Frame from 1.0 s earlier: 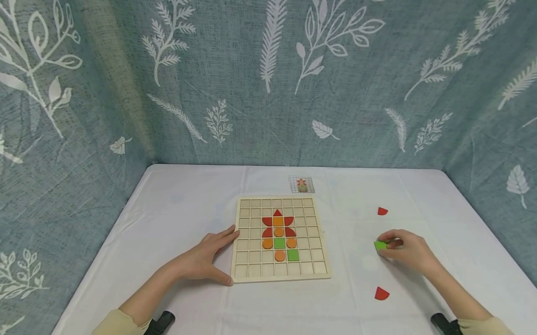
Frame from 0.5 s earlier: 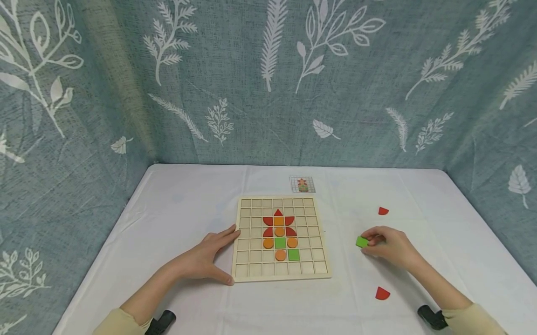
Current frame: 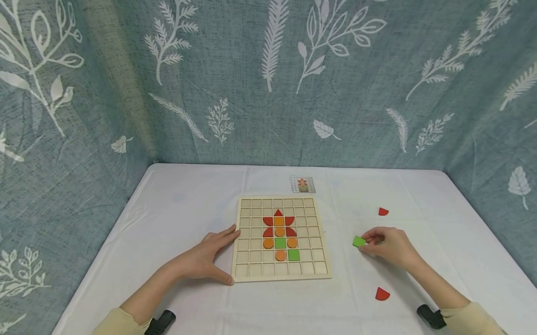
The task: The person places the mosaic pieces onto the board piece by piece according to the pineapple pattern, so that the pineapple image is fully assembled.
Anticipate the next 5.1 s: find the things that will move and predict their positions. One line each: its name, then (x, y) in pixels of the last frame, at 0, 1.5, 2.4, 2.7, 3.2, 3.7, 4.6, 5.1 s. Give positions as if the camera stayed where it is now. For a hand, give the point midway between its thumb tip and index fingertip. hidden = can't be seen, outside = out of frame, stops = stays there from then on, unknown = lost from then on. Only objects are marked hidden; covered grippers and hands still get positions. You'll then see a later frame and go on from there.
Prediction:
green square tile: (359, 242) (273, 252) (268, 255) stops
right hand: (348, 241) (264, 252) (278, 243) (310, 236) (347, 233) (369, 220) (367, 212) (368, 213)

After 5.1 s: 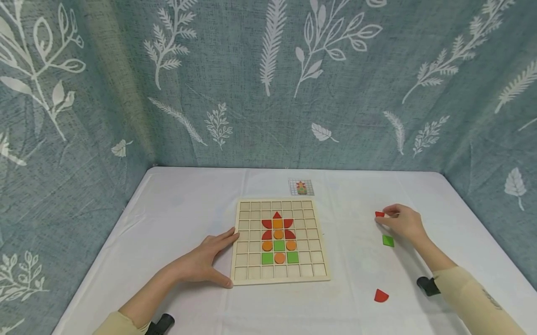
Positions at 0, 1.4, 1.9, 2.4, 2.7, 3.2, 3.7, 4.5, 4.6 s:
red quarter-circle tile: (379, 214) (298, 258) (293, 268) stops
right hand: (366, 215) (289, 258) (283, 267) (281, 265) (296, 252) (343, 232) (374, 233) (373, 238) (370, 237)

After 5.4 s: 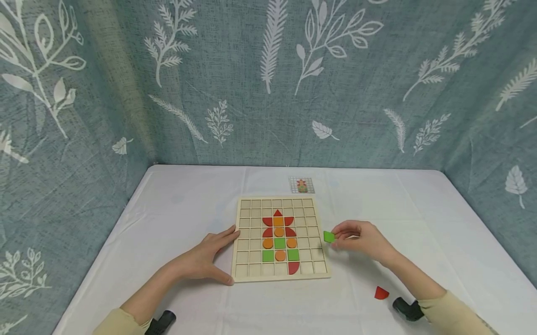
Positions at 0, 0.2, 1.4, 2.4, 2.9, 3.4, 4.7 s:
green square tile: (329, 236) (311, 244) (281, 268) stops
red quarter-circle tile: (382, 293) (382, 293) (382, 293) (382, 293) (369, 280) (349, 260) (283, 260)
right hand: (320, 237) (303, 244) (279, 264) (356, 276) (354, 277) (338, 257) (276, 260)

